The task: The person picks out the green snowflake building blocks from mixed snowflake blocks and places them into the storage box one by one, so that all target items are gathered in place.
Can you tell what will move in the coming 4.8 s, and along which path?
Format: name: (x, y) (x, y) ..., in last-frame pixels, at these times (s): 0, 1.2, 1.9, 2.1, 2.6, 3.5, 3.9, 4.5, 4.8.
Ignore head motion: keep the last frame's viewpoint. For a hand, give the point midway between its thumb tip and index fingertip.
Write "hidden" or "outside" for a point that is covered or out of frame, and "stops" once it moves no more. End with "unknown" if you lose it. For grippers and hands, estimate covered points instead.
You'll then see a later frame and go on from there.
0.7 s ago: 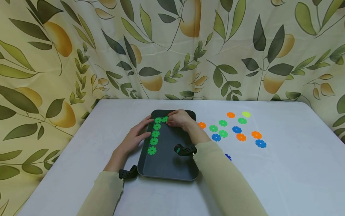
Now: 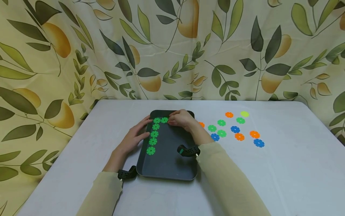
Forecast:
right hand: (175, 117) (190, 112) (210, 114) (215, 114) (223, 116) (227, 125) (227, 128) (226, 131) (225, 132)

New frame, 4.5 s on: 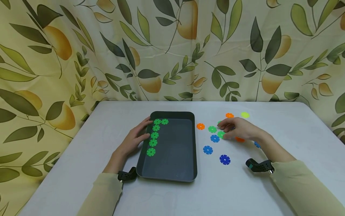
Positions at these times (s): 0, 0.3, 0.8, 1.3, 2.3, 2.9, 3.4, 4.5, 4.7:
green snowflake block: (222, 134) (222, 134) (222, 134) (222, 134) (222, 135) (221, 130) (216, 125) (190, 118) (185, 118)
right hand: (226, 132) (226, 133) (226, 134) (226, 135) (227, 134) (227, 128) (222, 122) (197, 116) (193, 115)

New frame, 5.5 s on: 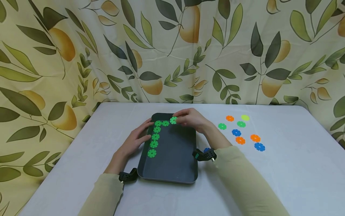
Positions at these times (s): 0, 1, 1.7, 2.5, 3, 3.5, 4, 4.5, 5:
green snowflake block: (174, 121) (165, 125) (165, 128) stops
right hand: (181, 119) (172, 124) (172, 127) (173, 125) (175, 125) (179, 120) (187, 120) (199, 119) (211, 121)

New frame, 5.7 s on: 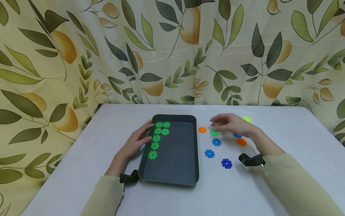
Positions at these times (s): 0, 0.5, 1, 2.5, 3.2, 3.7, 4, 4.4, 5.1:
green snowflake block: (215, 133) (215, 133) (215, 133) (214, 133) (214, 133) (215, 130) (213, 127) (208, 125) (196, 123)
right hand: (218, 125) (218, 127) (218, 131) (218, 133) (218, 131) (219, 127) (217, 124) (212, 123) (201, 121)

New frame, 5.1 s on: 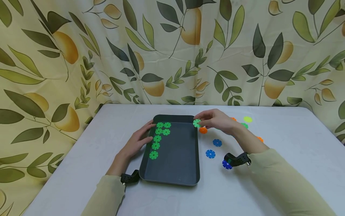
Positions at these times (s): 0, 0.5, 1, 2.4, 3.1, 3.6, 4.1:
green snowflake block: (197, 123) (186, 126) (175, 129) (166, 138) stops
right hand: (202, 121) (192, 124) (181, 127) (172, 135) (173, 133) (175, 132) (176, 129)

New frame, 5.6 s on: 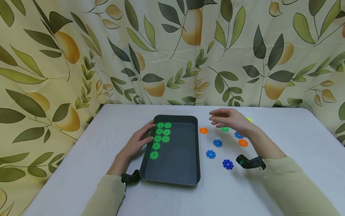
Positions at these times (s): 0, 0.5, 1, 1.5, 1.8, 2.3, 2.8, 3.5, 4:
right hand: (216, 117) (226, 117) (229, 120) (229, 124) stops

